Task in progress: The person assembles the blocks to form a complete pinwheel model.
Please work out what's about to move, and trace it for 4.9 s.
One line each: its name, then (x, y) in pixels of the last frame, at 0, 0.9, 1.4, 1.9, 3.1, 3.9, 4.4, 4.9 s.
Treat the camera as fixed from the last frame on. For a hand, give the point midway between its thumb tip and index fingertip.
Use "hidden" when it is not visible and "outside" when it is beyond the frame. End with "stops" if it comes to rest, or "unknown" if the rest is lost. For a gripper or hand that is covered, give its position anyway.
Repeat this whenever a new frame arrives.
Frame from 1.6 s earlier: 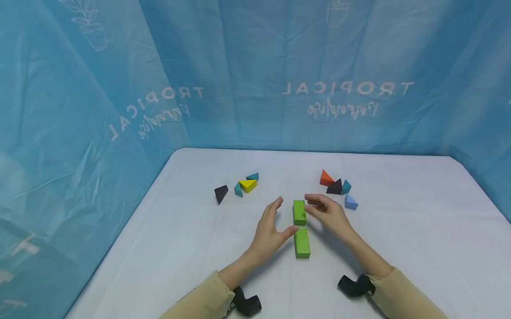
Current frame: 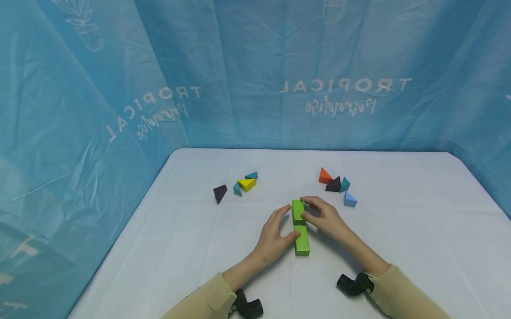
light blue triangular block: (349, 200) (349, 200) (349, 200) (349, 200) (350, 199) (348, 197) (340, 188) (321, 186)
right hand: (295, 205) (295, 211) (296, 215) (347, 186) (341, 197) (341, 194) (332, 189) (313, 187)

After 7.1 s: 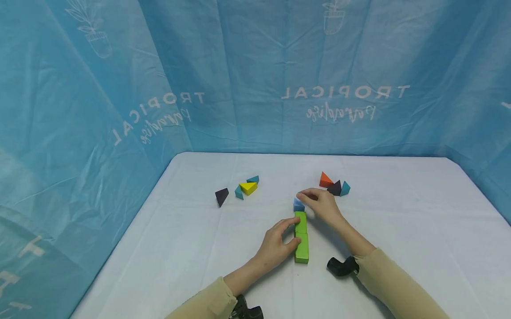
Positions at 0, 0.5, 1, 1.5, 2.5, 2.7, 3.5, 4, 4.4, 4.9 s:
orange triangular block: (325, 181) (325, 181) (325, 181) (325, 181) (325, 181) (324, 181) (324, 180) (322, 176) (315, 195) (310, 204)
right hand: (292, 196) (289, 198) (290, 201) (290, 199) (320, 174) (320, 177) (319, 178) (317, 177) (309, 195) (304, 203)

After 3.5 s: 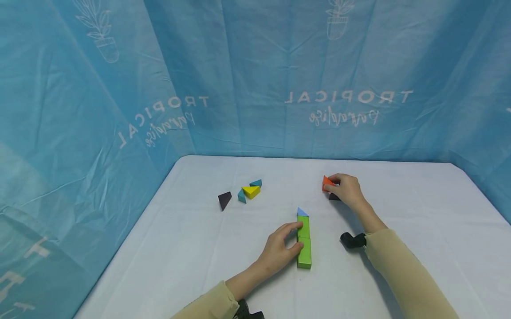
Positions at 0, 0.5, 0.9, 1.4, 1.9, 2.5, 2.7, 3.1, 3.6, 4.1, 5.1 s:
orange triangular block: (327, 183) (325, 180) (318, 198) (313, 208) (313, 209) (309, 209) stops
right hand: (321, 182) (320, 180) (311, 199) (306, 207) (310, 201) (305, 204) (304, 204) (304, 205) (303, 203) (339, 176) (343, 188)

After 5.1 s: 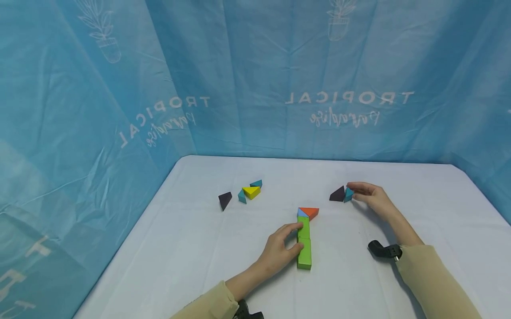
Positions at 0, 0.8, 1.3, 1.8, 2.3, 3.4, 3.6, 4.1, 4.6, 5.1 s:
teal triangular block: (349, 194) (347, 195) (347, 203) (347, 203) (345, 202) (304, 198) (304, 198) (304, 198) (304, 203) (303, 203)
right hand: (343, 189) (340, 190) (340, 199) (340, 200) (340, 197) (298, 193) (300, 191) (301, 194) stops

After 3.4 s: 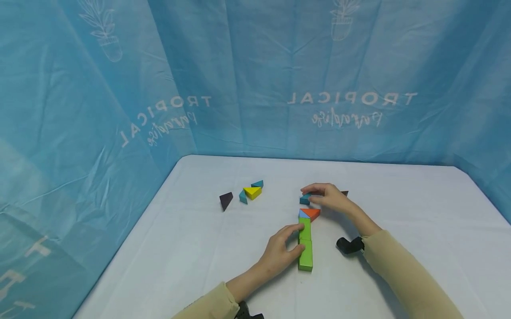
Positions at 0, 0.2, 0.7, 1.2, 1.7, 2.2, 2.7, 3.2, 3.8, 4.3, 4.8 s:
dark brown trapezoid block: (344, 193) (344, 193) (344, 193) (344, 193) (344, 193) (344, 193) (344, 193) (344, 193) (335, 197) (335, 196) (317, 185)
right hand: (300, 194) (301, 191) (303, 195) (301, 195) (299, 197) (300, 199) (301, 195) (340, 180) (338, 189) (334, 191) (316, 180)

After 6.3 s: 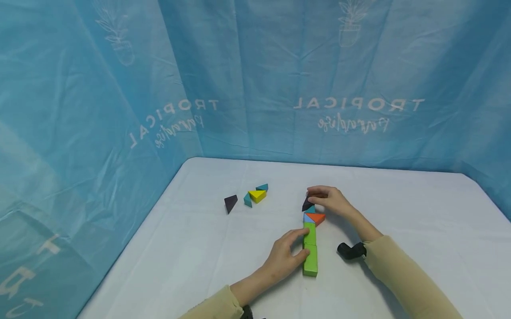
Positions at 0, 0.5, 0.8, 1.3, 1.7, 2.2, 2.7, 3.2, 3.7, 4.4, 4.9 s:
right hand: (303, 194) (301, 197) (301, 197) (302, 194) (311, 199) (310, 231) (308, 243) stops

